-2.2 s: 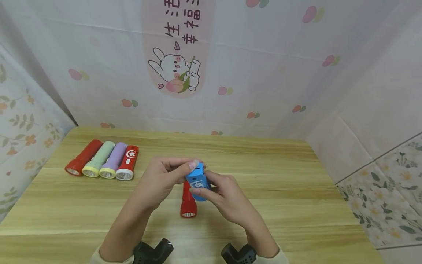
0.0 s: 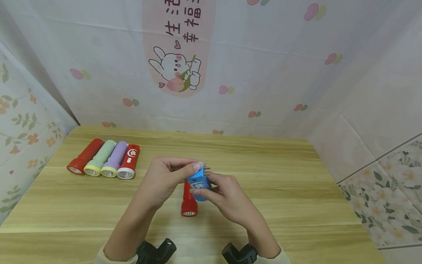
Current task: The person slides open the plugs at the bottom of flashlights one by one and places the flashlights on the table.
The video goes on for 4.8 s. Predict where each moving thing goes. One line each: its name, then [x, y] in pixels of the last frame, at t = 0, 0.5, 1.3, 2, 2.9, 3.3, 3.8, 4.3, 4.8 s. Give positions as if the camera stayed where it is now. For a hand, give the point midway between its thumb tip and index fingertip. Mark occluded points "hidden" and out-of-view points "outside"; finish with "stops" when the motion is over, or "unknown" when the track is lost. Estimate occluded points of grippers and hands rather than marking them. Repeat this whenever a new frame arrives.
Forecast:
blue flashlight with white logo: [199, 182] [198, 182] [196, 183] [199, 180] [200, 179] [201, 180] [206, 183] [213, 187] [213, 188]
left hand: [202, 165] [203, 166] [203, 166] [202, 159] [203, 161] [203, 158] [210, 160] [216, 167] [218, 171]
right hand: [194, 189] [193, 189] [191, 191] [194, 185] [194, 184] [198, 184] [205, 186] [214, 190] [214, 193]

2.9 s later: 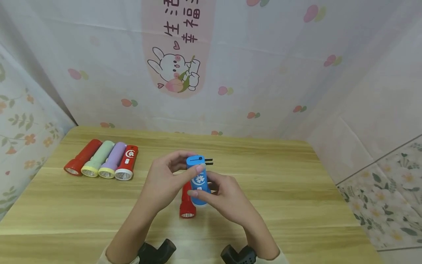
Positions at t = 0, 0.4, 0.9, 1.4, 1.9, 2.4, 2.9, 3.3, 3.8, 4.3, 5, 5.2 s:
blue flashlight with white logo: [198, 180] [199, 181] [204, 184] [211, 189] [212, 190] [211, 192] [210, 193] [208, 192] [208, 192] stops
left hand: [202, 162] [202, 160] [209, 161] [214, 168] [217, 172] [216, 174] [215, 176] [215, 177] [215, 177] stops
right hand: [193, 185] [197, 185] [203, 188] [212, 192] [212, 195] [211, 196] [211, 198] [210, 201] stops

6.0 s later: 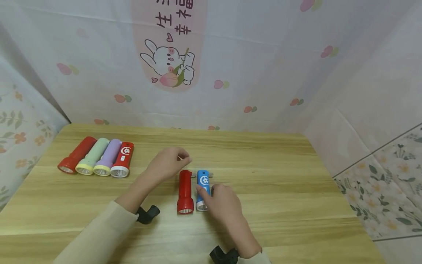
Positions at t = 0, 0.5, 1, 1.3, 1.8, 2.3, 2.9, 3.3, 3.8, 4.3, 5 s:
red flashlight with white logo: [123, 159] [123, 159] [123, 159] [123, 159] [123, 159] [122, 161] [121, 167] [119, 170] [116, 172] [122, 170] [132, 169]
left hand: [191, 160] [149, 160] [131, 157] [129, 156] [129, 155] [131, 153] [130, 154] [131, 156] [130, 157] [135, 154] [150, 142]
right hand: [205, 196] [211, 186] [190, 179] [169, 186] [142, 189] [132, 170] [128, 174] [128, 174] [126, 175] [132, 172] [143, 163]

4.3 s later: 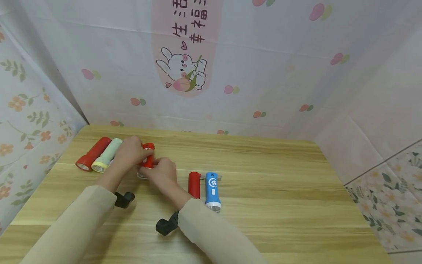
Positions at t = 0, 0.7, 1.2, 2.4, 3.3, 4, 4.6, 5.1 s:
red flashlight with white logo: [147, 160] [159, 155] [173, 154] [201, 165] [207, 161] [201, 167] [205, 167] [205, 167]
left hand: [148, 154] [162, 143] [176, 142] [210, 155] [214, 158] [204, 156] [207, 159] [207, 159]
right hand: [145, 171] [155, 162] [169, 163] [201, 178] [204, 176] [202, 180] stops

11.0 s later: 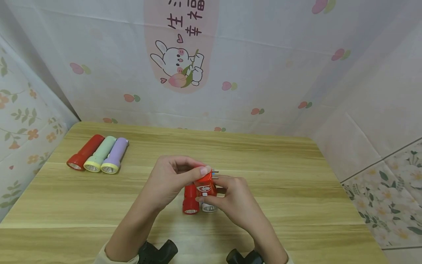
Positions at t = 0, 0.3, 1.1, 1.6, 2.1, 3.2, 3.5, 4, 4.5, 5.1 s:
red flashlight with white logo: [204, 186] [204, 186] [202, 186] [203, 186] [202, 182] [179, 186] [174, 188] [171, 189] stops
left hand: [209, 169] [209, 170] [209, 171] [210, 171] [212, 167] [186, 164] [181, 166] [175, 170] [175, 175] [177, 178]
right hand: [200, 195] [200, 195] [197, 194] [197, 194] [197, 194] [178, 194] [173, 199] [166, 200] [168, 209] [164, 211]

